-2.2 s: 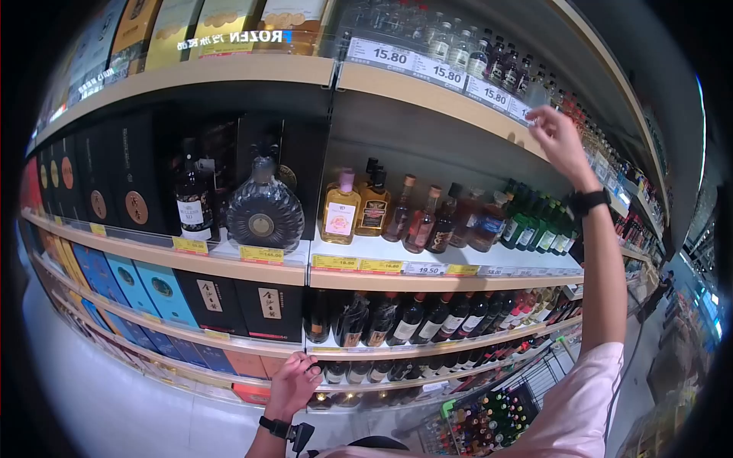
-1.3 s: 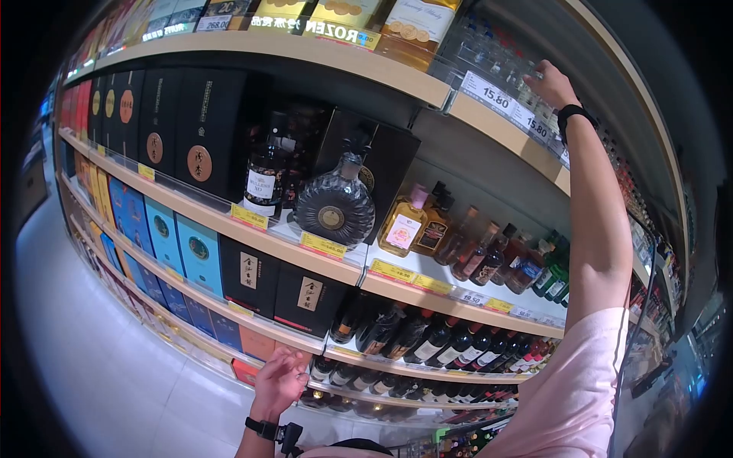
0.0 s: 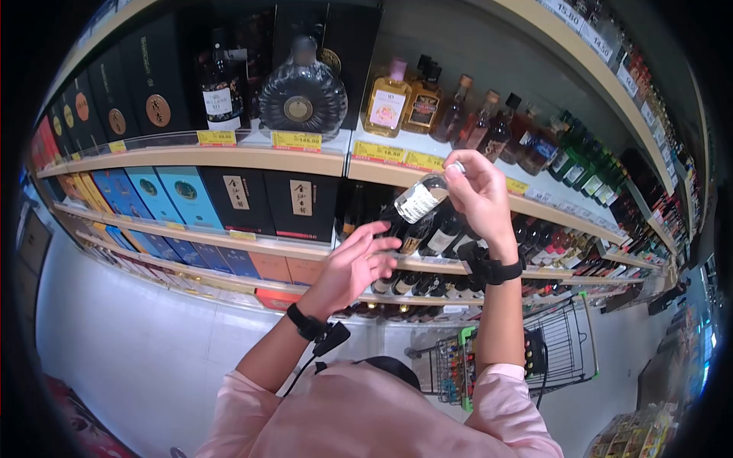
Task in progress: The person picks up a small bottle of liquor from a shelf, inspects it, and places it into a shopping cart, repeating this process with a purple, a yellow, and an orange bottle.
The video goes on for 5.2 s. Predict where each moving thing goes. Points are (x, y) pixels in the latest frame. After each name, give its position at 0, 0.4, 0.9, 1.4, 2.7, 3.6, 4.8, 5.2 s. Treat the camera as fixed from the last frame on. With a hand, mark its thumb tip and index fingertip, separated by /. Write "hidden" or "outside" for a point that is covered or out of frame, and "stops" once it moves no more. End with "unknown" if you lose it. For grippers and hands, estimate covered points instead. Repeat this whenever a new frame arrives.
small clear liquor bottle with white label: (421, 197) (412, 242) (425, 253) (408, 268) (385, 256) (386, 262) (423, 270) (447, 291)
left hand: (368, 234)/(387, 227) (389, 245)/(408, 248) (403, 264)/(420, 258) (403, 287)/(402, 264) (394, 283)/(374, 262) (395, 289)/(374, 257) (407, 273)/(420, 270) (434, 299)/(436, 288)
right hand: (448, 169)/(445, 168) (432, 208)/(420, 204) (443, 228)/(432, 211) (422, 240)/(419, 227) (400, 231)/(389, 217) (406, 234)/(394, 220) (434, 244)/(425, 240) (465, 273)/(459, 271)

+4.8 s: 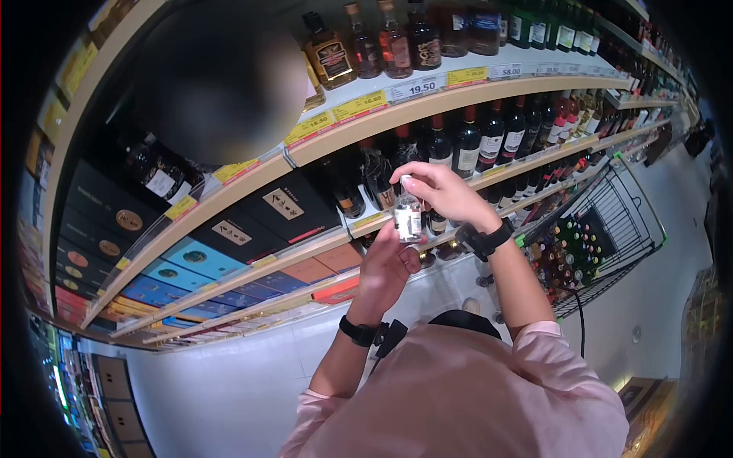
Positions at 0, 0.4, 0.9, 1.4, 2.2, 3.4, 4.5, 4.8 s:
small clear liquor bottle with white label: (408, 215) (450, 222) (522, 244) (586, 270) hidden hidden hidden hidden
left hand: (391, 228)/(408, 216) (440, 238)/(441, 224) (504, 246)/(506, 240) (524, 224)/(526, 224) (536, 228)/(536, 228) (551, 226)/(549, 229) (539, 229)/(539, 224) (512, 222)/(510, 219)
right hand: (404, 184)/(395, 184) (459, 195)/(452, 195) (538, 230)/(534, 233) (593, 269)/(594, 272) (550, 297)/(552, 298) (518, 317)/(512, 310) (528, 303)/(529, 307) (553, 274)/(550, 275)

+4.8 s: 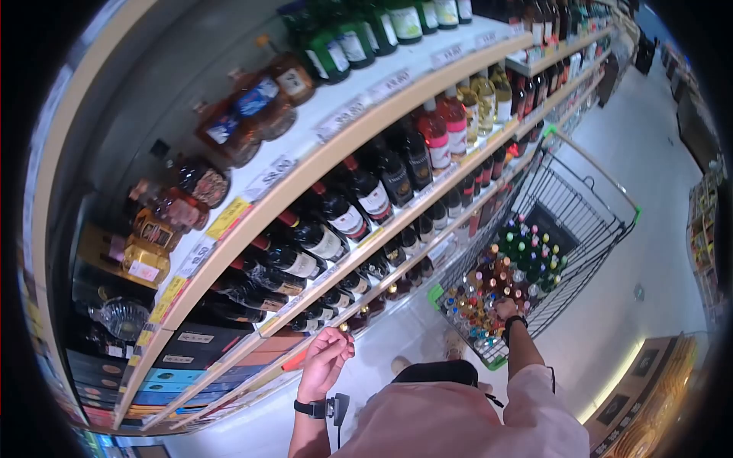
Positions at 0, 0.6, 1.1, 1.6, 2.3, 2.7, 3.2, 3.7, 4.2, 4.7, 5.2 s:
small clear liquor bottle with white label: hidden hidden hidden hidden hidden hidden hidden (101, 337) (170, 370) (190, 370) (211, 363)
left hand: (343, 341)/(340, 339) (259, 365)/(259, 361) (243, 376)/(237, 372) (232, 382)/(232, 380) (228, 381)/(226, 379) (224, 380)/(222, 378) (212, 382)/(211, 381) (179, 381)/(177, 375) (172, 382)/(177, 366) (193, 384)/(198, 364) (221, 376)/(219, 362)
right hand: (494, 305)/(492, 306) (486, 277)/(485, 287) (350, 154)/(357, 165) unknown

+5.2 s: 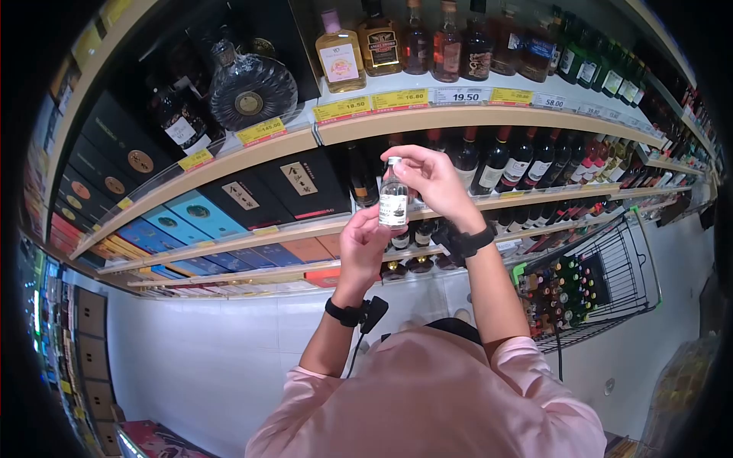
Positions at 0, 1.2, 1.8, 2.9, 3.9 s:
small clear liquor bottle with white label: (394, 199) (536, 225) (564, 265) (533, 307) hidden
left hand: (387, 223)/(387, 206) (524, 239)/(523, 223) (557, 269)/(555, 258) (509, 302)/(510, 310) (492, 324)/(490, 327)
right hand: (396, 166)/(388, 158) (548, 198)/(539, 198) (575, 252)/(570, 255) (534, 304)/(537, 304) (502, 284)/(504, 282)

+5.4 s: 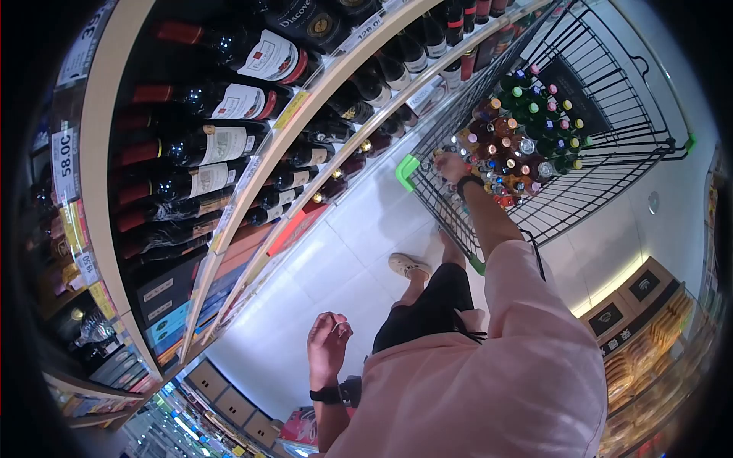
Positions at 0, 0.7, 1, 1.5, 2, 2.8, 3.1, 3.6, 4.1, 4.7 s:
left hand: (327, 319)/(334, 318) (292, 306)/(297, 304) (244, 295)/(253, 295) (210, 323)/(217, 323) (199, 340)/(201, 340) (184, 325)/(184, 333) (183, 324)/(183, 331) (190, 334)/(190, 339) (190, 336)/(186, 341) (177, 318)/(177, 304)
right hand: (442, 163)/(436, 164) (494, 180)/(485, 177) (492, 181)/(486, 181) (421, 93)/(423, 132) unknown

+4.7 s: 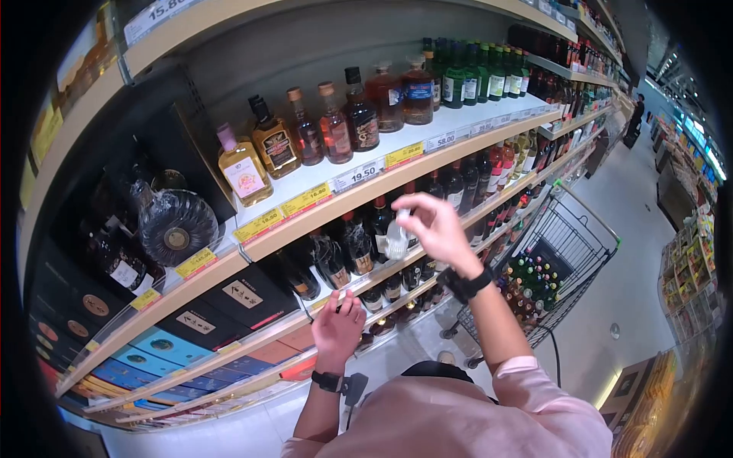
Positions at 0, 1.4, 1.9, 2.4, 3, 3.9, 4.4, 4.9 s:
small clear liquor bottle with white label: (397, 237) (377, 281) (375, 290) (377, 290) (451, 297) (525, 309) (502, 288) (491, 292)
left hand: (326, 304)/(338, 291) (388, 306)/(362, 285) (355, 305)/(370, 286) (358, 302)/(378, 294) (445, 304)/(444, 290) (473, 275)/(473, 274) (468, 273)/(466, 271) (468, 279)/(466, 279)
right hand: (400, 220)/(395, 207) (373, 254)/(362, 249) (372, 262)/(366, 258) (377, 260)/(367, 260) (467, 280)/(467, 281) (531, 304)/(533, 303) (514, 281)/(514, 282) (498, 276)/(499, 278)

